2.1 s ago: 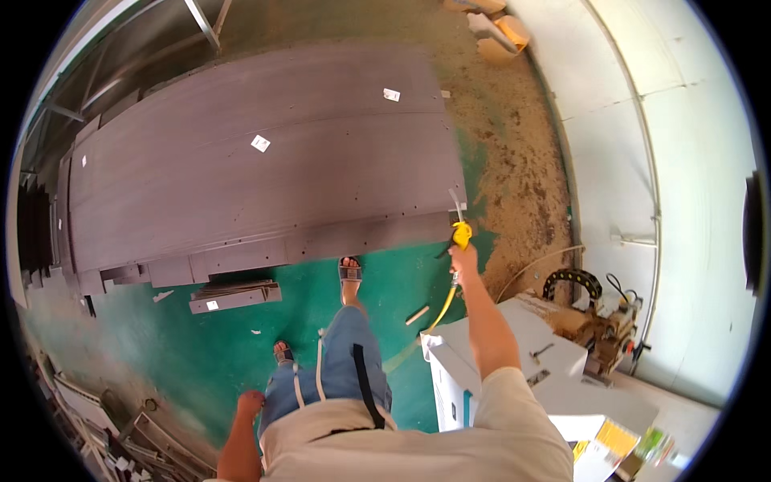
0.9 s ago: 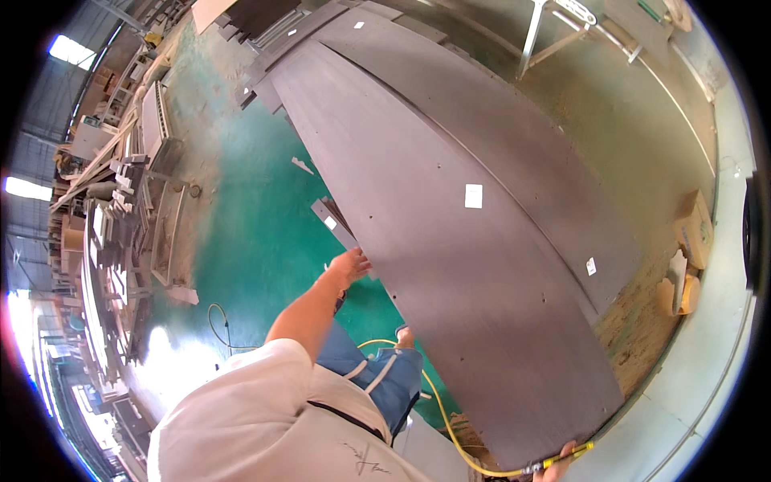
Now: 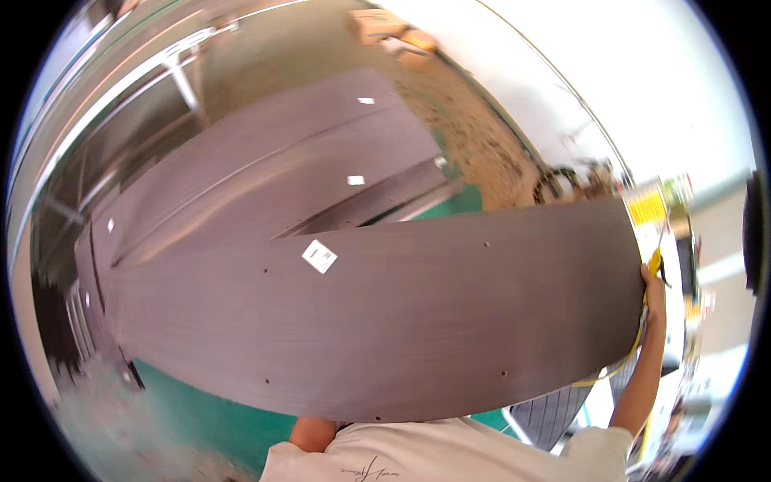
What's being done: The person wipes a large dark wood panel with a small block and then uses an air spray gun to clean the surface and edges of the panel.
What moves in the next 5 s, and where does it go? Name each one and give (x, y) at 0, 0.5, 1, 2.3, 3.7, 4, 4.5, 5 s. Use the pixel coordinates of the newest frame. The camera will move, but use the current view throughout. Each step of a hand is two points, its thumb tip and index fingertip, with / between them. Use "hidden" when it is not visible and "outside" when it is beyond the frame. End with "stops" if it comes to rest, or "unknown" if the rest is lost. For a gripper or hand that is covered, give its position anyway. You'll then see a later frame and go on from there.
large dark wood panel: (325, 319) (395, 369) (466, 386) (542, 366) (540, 347) (533, 350) (521, 349) (520, 352)
yellow air spray gun with hose: (654, 261) (602, 431) outside hidden (591, 445) (593, 439) (617, 392) (621, 406)
left hand: (361, 278)/(374, 275) (428, 371)/(436, 365) (495, 419)/(496, 415) (564, 422)/(562, 416) (585, 417)/(587, 411) (584, 407)/(586, 400) (576, 391)/(577, 381) (597, 375)/(601, 361)
right hand: (642, 265)/(634, 273) (597, 428)/(592, 425) outside (610, 442)/(610, 441) (594, 450)/(585, 454) (596, 445)/(591, 440) (621, 396)/(617, 389) (622, 410)/(618, 407)

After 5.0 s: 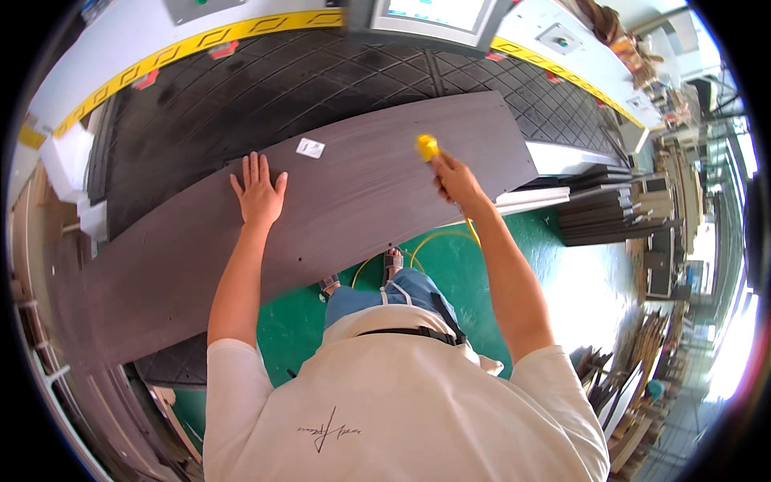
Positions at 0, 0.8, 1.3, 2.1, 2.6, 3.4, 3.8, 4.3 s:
large dark wood panel: (289, 211) (262, 222) stops
yellow air spray gun with hose: (428, 147) (523, 218) (544, 174) (484, 225) (260, 254) (199, 253) (173, 339) (115, 353)
left hand: (283, 175)/(262, 156) (410, 132)/(393, 107) (404, 132)/(389, 108) (340, 153)/(313, 139) (155, 275)/(138, 275) (154, 320)/(140, 313) (155, 324)/(141, 314) (89, 353)/(80, 348)
right hand: (434, 155)/(430, 153) (534, 231)/(525, 224) (551, 180)/(545, 178) (500, 224)/(494, 236) (278, 285)/(279, 282) (205, 267)/(220, 269) (175, 344)/(185, 340) (112, 359)/(120, 347)

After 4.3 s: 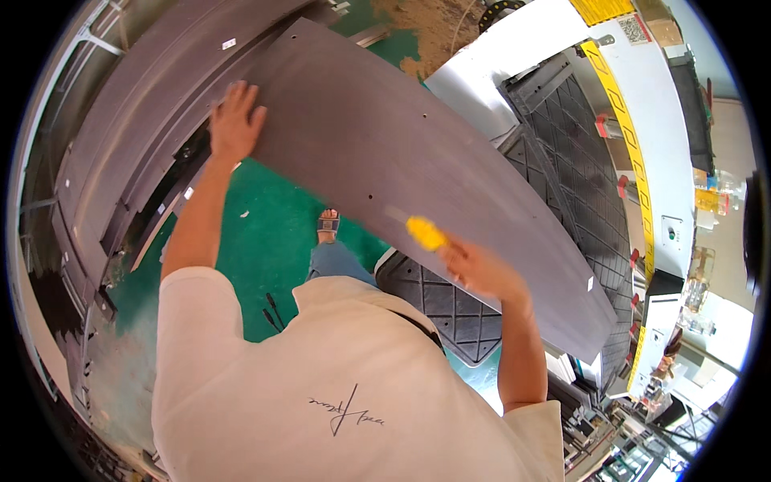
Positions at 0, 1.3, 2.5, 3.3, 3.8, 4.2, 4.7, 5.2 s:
yellow air spray gun with hose: (424, 233) (370, 86) (501, 251) (509, 277) (537, 340) (544, 335) (558, 322) (573, 289)
small gray scraper block: hidden hidden hidden (623, 308) (567, 329) (574, 325) (596, 295) (612, 319)
left hand: (260, 109)/(252, 87) (262, 84)/(249, 66) (507, 285)/(501, 283) (496, 302)/(499, 291) (532, 352)/(530, 339) (544, 345)/(537, 337) (557, 331)/(548, 325) (566, 313)/(559, 292)
right hand: (442, 248)/(436, 236) (377, 101)/(374, 100) (635, 271)/(638, 269) (624, 313)/(623, 314) (574, 328)/(568, 324) (574, 328)/(573, 323) (594, 298)/(593, 298) (612, 322)/(613, 319)

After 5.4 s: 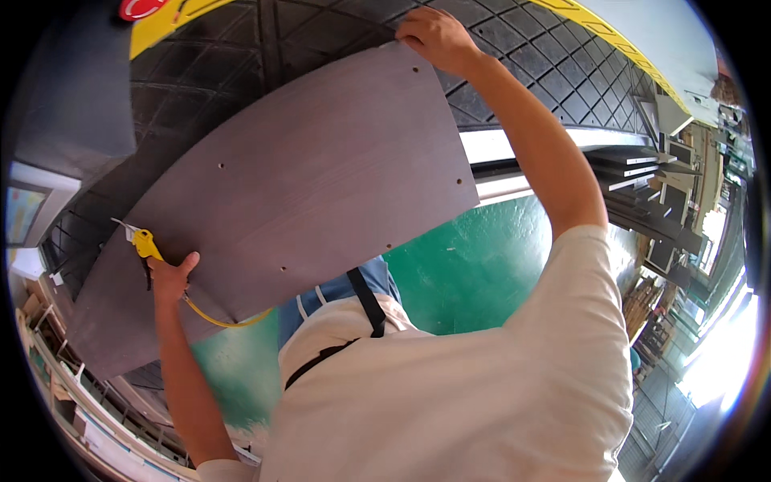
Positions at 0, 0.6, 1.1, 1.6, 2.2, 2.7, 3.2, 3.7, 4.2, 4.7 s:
yellow air spray gun with hose: (145, 243) (143, 241) (144, 241) (142, 243) (144, 240) (146, 240) (149, 236) (149, 236) (150, 234) (153, 270)
small gray scraper block: (395, 40) (477, 208) (425, 90) (397, 40) (298, 94) (266, 92) (241, 143) (203, 160) (177, 163) (168, 185)
left hand: (196, 253)/(158, 258) (191, 250)/(160, 253) (195, 250)/(159, 253) (195, 254)/(156, 257) (197, 251)/(152, 258) (202, 250)/(153, 255) (204, 249)/(153, 254) (207, 248)/(155, 253) (208, 244)/(156, 251) (183, 287)/(155, 281)
right hand: (405, 38)/(403, 33) (487, 216)/(481, 215) (440, 97)/(434, 90) (406, 44)/(401, 38) (323, 80)/(310, 80) (284, 96)/(275, 94) (258, 125)/(247, 127) (216, 146)/(208, 146) (188, 156)/(182, 158) (178, 180)/(170, 183)

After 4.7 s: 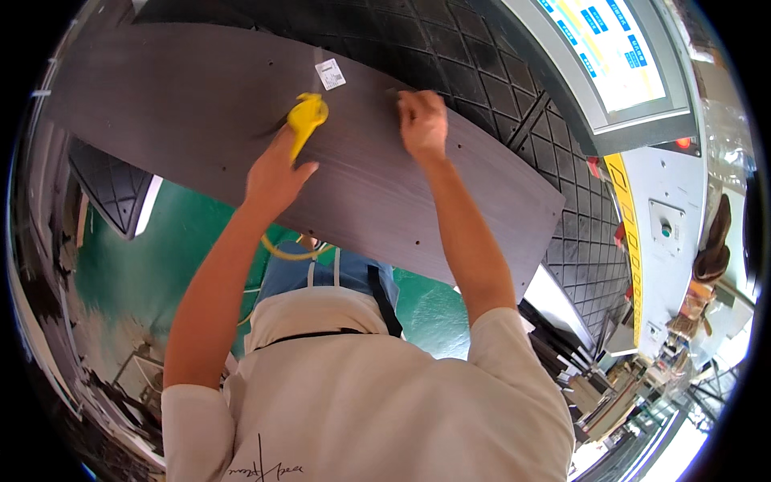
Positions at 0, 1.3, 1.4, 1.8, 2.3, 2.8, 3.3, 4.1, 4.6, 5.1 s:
yellow air spray gun with hose: (307, 114) (115, 248) (113, 249) (98, 243) (90, 234) (79, 220) (72, 193) (66, 175) (64, 166) (57, 164)
small gray scraper block: (395, 94) (309, 61) (318, 52) (282, 40) (243, 38) (231, 26) (196, 25) (166, 27) (154, 36) (130, 38)
left hand: (312, 161)/(292, 123) (138, 248)/(140, 244) (135, 247)/(138, 245) (118, 247)/(121, 243) (103, 242)/(104, 236) (88, 231)/(89, 223) (79, 202)/(80, 191) (73, 181)/(75, 172) (67, 173)/(70, 165) (62, 170)/(63, 159)
right hand: (406, 103)/(401, 97) (330, 59)/(323, 53) (325, 58)/(320, 50) (287, 49)/(284, 41) (253, 41)/(247, 34) (234, 30)/(234, 27) (194, 38)/(190, 35) (171, 28)/(169, 24) (159, 33)/(157, 29) (138, 37)/(134, 32)

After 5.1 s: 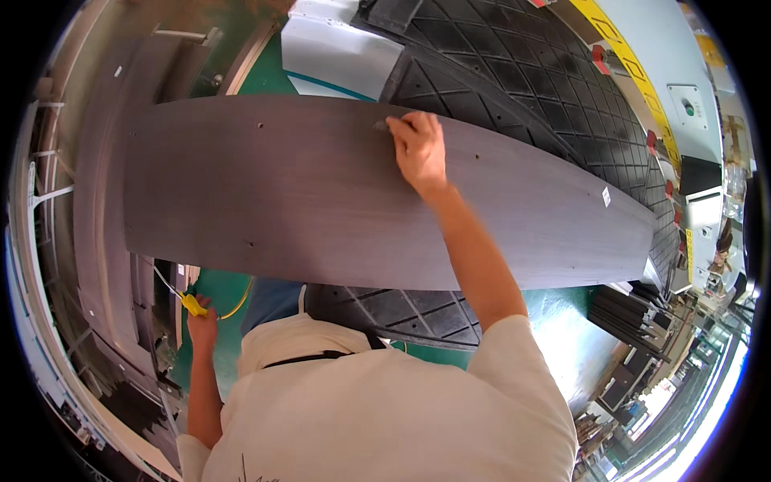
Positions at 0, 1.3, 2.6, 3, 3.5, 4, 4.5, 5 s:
yellow air spray gun with hose: (193, 305) (167, 291) (184, 321) (194, 334) (276, 393) (260, 397) (332, 393) (380, 396)
small gray scraper block: (382, 125) (209, 108) (138, 213) (137, 238) (259, 270) (284, 268) (310, 266) (405, 268)
left hand: (209, 310)/(198, 294) (179, 297)/(174, 287) (193, 319)/(192, 316) (205, 330)/(204, 324) (286, 384)/(284, 380) (269, 389)/(263, 382) (347, 388)/(337, 383) (395, 390)/(389, 385)
right hand: (405, 127)/(398, 118) (222, 109)/(212, 103) (149, 227)/(137, 224) (140, 229)/(136, 234) (261, 251)/(246, 261) (149, 226)/(151, 226) (315, 254)/(305, 262) (415, 256)/(402, 260)

